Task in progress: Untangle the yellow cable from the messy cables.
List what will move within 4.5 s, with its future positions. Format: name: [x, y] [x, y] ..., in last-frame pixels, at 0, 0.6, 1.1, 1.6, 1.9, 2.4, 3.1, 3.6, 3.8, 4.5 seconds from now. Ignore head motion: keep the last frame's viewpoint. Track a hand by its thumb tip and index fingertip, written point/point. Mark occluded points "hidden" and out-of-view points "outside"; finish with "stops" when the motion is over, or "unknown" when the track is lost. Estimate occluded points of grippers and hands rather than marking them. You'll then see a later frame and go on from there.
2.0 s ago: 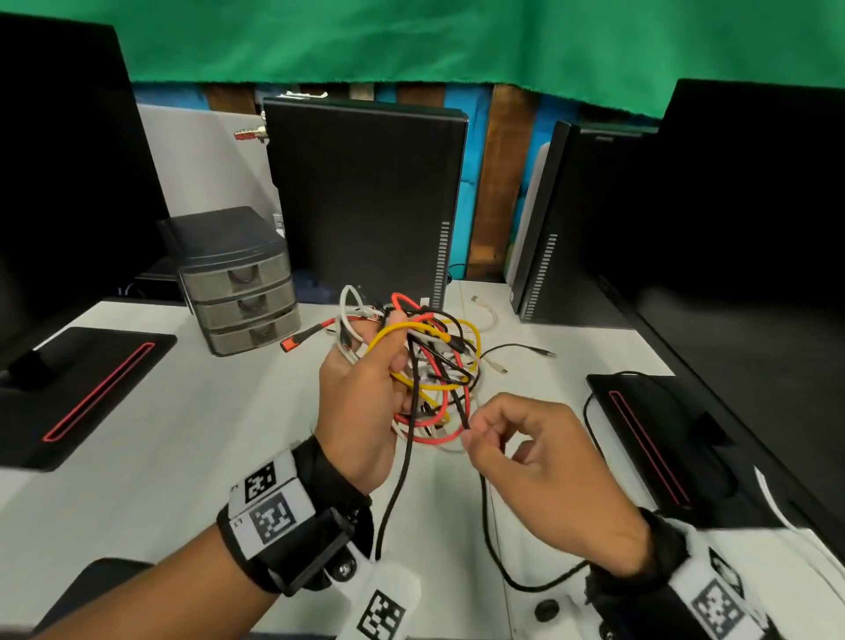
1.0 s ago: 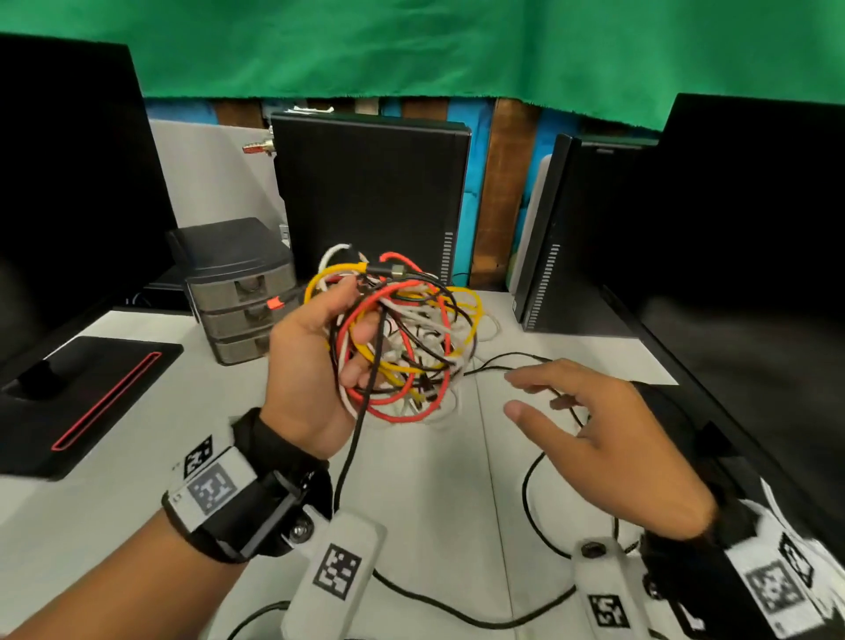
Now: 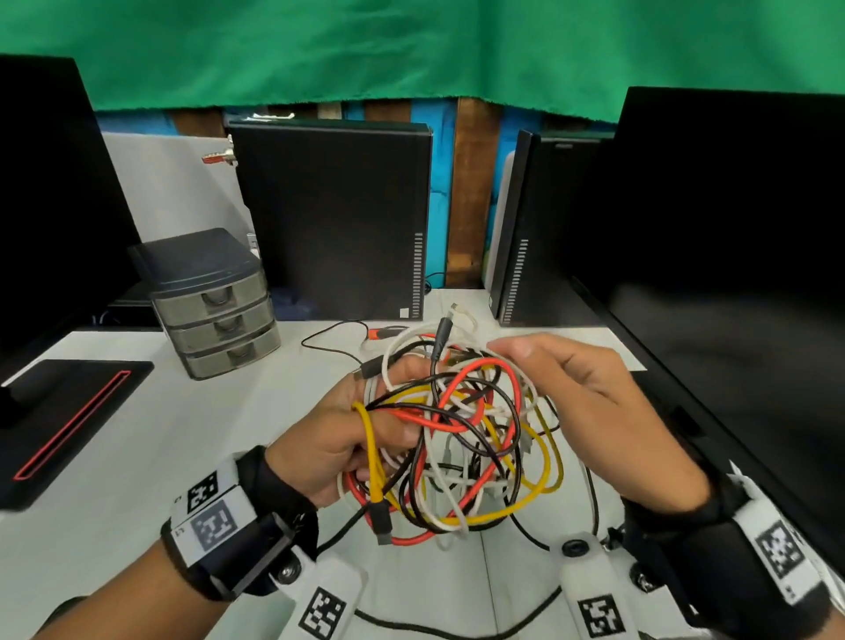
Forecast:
tangled bundle of yellow, red, white and black cables: [452, 435] [443, 436] [455, 421] [457, 411] [442, 402] [410, 401] [397, 414] [339, 374] [364, 379] [326, 355]
long black braided cable: [522, 623] [523, 626] [539, 613] [536, 614] [513, 611] [524, 555] [515, 530] [480, 482] [465, 485] [472, 522]
left hand: [423, 455]/[447, 381] [449, 435]/[462, 407] [442, 444]/[464, 391] [436, 416]/[445, 390] [422, 384]/[429, 376] [375, 365]/[392, 363] [376, 379]/[388, 384] [324, 344]/[324, 353] [344, 343]/[354, 346] [305, 324]/[320, 321]
right hand: [515, 351]/[478, 352] [490, 400]/[485, 414] [542, 371]/[548, 376] [544, 347]/[542, 353] [561, 350]/[556, 346] [600, 333]/[589, 290] [716, 272]/[698, 277] [593, 369]/[640, 289] [474, 356]/[479, 285] [589, 218]/[598, 202]

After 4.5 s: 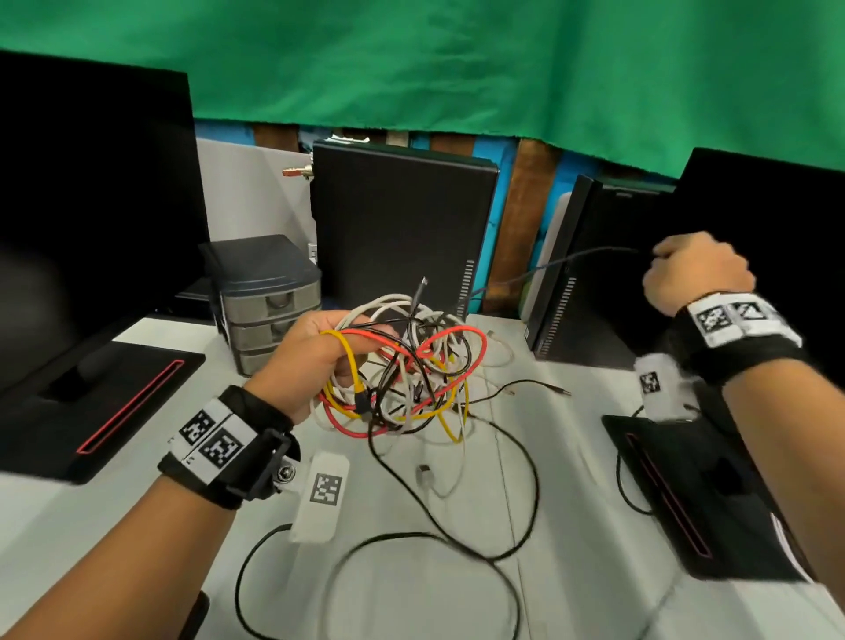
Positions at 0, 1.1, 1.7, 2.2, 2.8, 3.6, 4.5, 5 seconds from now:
tangled bundle of yellow, red, white and black cables: [403, 369] [403, 376] [403, 377] [407, 383] [413, 380] [352, 339] [426, 371] [461, 401]
long black braided cable: [508, 552] [470, 476] [550, 250] [485, 504] [323, 407] [575, 218] [638, 393] [638, 393]
left hand: [391, 339]/[398, 337] [382, 342]/[402, 334] [381, 343]/[409, 343] [403, 346]/[416, 346] [401, 345]/[415, 341] [336, 302]/[346, 290] [402, 333]/[375, 347] [449, 369]/[448, 375]
right hand: [653, 267]/[661, 252] [612, 282]/[619, 253] [622, 262]/[644, 267] [473, 352]/[466, 348] [474, 330]/[443, 275] [620, 230]/[604, 237] [479, 434]/[500, 387] [518, 436]/[485, 408]

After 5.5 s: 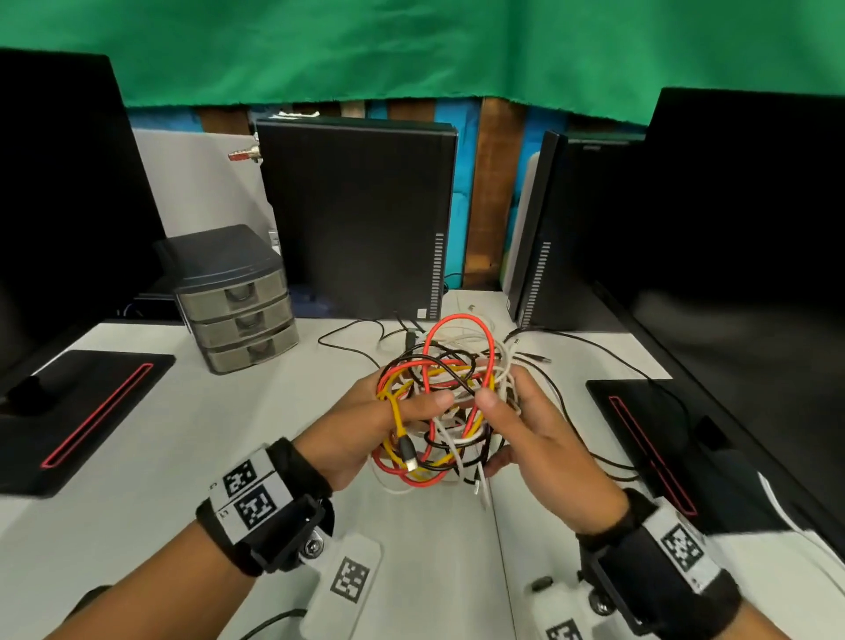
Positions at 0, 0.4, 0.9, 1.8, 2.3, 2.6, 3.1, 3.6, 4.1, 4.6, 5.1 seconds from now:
tangled bundle of yellow, red, white and black cables: [442, 400] [434, 396] [437, 406] [446, 389] [446, 390] [462, 395] [452, 402] [465, 412] [440, 394] [453, 386] [400, 349]
thin black cable: hidden hidden hidden hidden hidden hidden hidden hidden [469, 510] [470, 359] [490, 475]
left hand: [452, 397]/[458, 374] [437, 393]/[440, 375] [443, 395]/[449, 395] [433, 363]/[427, 377] [426, 363]/[455, 359] [453, 388]/[484, 372] [437, 371]/[463, 362] [461, 387]/[483, 379] [420, 358]/[445, 349] [446, 383]/[462, 362] [379, 317]/[405, 310]
right hand: [481, 389]/[469, 362] [485, 390]/[501, 344] [474, 413]/[460, 375] [502, 396]/[505, 357] [470, 407]/[471, 392] [446, 428]/[451, 412] [458, 431]/[445, 435] [468, 404]/[457, 415] [461, 469]/[446, 435] [445, 438]/[424, 400] [512, 445]/[492, 414]

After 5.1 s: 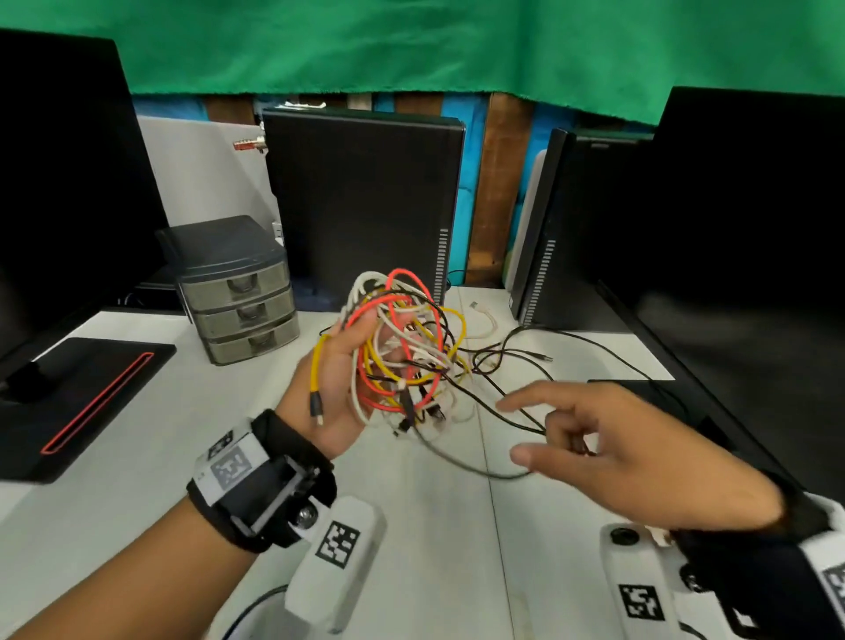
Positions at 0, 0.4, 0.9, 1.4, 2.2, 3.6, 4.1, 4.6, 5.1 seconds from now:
tangled bundle of yellow, red, white and black cables: [400, 346] [398, 330] [427, 340] [402, 341] [433, 377] [415, 363] [417, 382] [382, 367] [434, 366]
thin black cable: [488, 474] [473, 468] [473, 494] [456, 486] [440, 542] [539, 443] [546, 498] [519, 476] hidden
left hand: [380, 313]/[406, 307] [370, 296]/[410, 291] [397, 306]/[421, 311] [363, 292]/[394, 307] [404, 324]/[412, 345] [376, 315]/[385, 337] [388, 337]/[400, 350] [349, 308]/[345, 334] [402, 318]/[425, 300]
right hand: [511, 444]/[492, 412] [472, 433]/[472, 388] [457, 429]/[444, 456] [486, 402]/[481, 419] [492, 374]/[500, 419] [554, 359]/[533, 364] [522, 378]/[551, 420] [566, 421]/[589, 435] [463, 469]/[448, 470]

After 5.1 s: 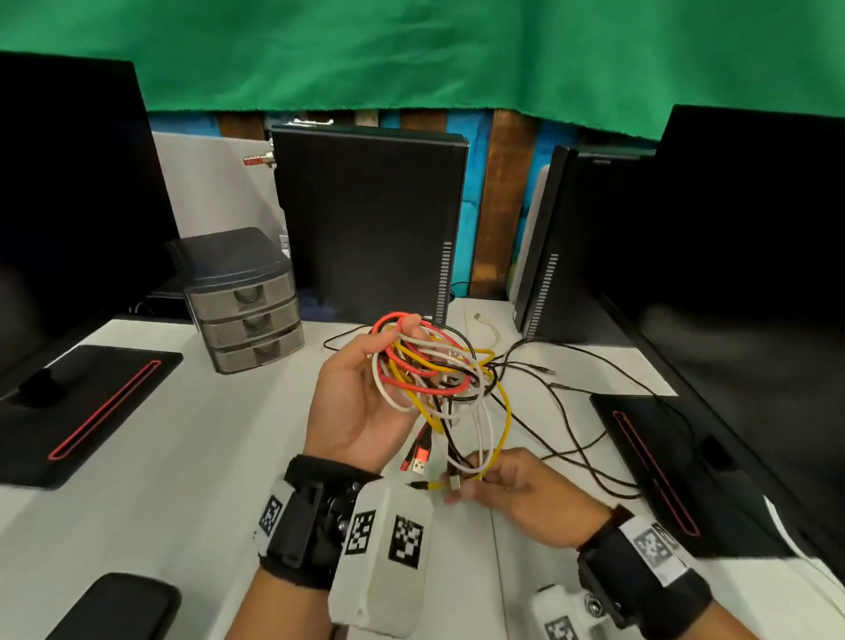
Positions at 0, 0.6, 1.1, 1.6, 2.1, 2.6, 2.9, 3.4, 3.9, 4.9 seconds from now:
tangled bundle of yellow, red, white and black cables: [433, 380] [442, 375] [487, 396] [502, 408] [507, 411] [506, 430] [515, 442] [528, 463] [539, 472] [460, 438]
left hand: [401, 332]/[424, 315] [417, 361]/[436, 313] [479, 379]/[497, 336] [490, 395]/[509, 355] [506, 412]/[527, 363] [496, 442]/[533, 376] [514, 456]/[552, 392] [537, 468]/[562, 408] [544, 473]/[587, 453] [446, 439]/[451, 449]
right hand: [461, 484]/[446, 484] [487, 447]/[470, 450] [529, 389]/[511, 370] [545, 379]/[541, 377] [500, 425]/[506, 359] [523, 422]/[492, 420] [513, 401]/[509, 386] [523, 398]/[530, 407] [550, 388]/[541, 384] [684, 349]/[684, 329]

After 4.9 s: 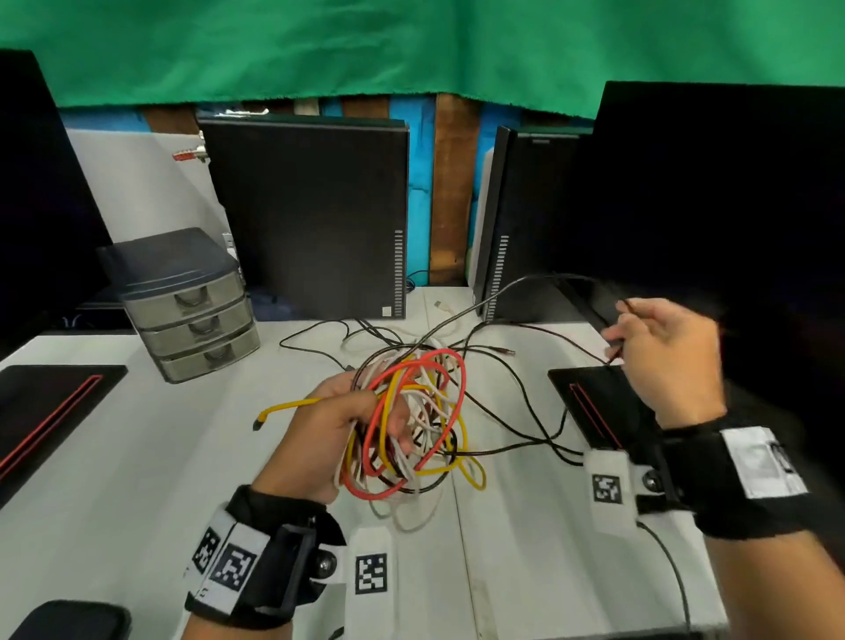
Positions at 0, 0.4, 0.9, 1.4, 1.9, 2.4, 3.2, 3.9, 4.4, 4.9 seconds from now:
tangled bundle of yellow, red, white and black cables: [405, 422] [412, 454] [387, 452] [372, 373] [379, 370] [422, 385] [505, 533] [462, 468] [402, 426] [309, 375]
thin black cable: [528, 278] [455, 360] [611, 214] [464, 355] stops
left hand: [392, 424]/[397, 434] [404, 452]/[407, 466] [380, 438]/[386, 450] [341, 326]/[341, 372] [352, 331]/[363, 363] [422, 400]/[427, 408] [487, 529]/[482, 534] [450, 497]/[449, 491] [395, 441]/[412, 430] [276, 358]/[271, 361]
right hand: [622, 317]/[622, 299] [476, 361]/[461, 352] [722, 263]/[709, 268] [417, 391]/[431, 429] [459, 403]/[455, 420] [451, 429]/[457, 444] [468, 488]/[438, 476] [537, 349]/[566, 359] [637, 267]/[602, 273] [575, 346]/[662, 239]

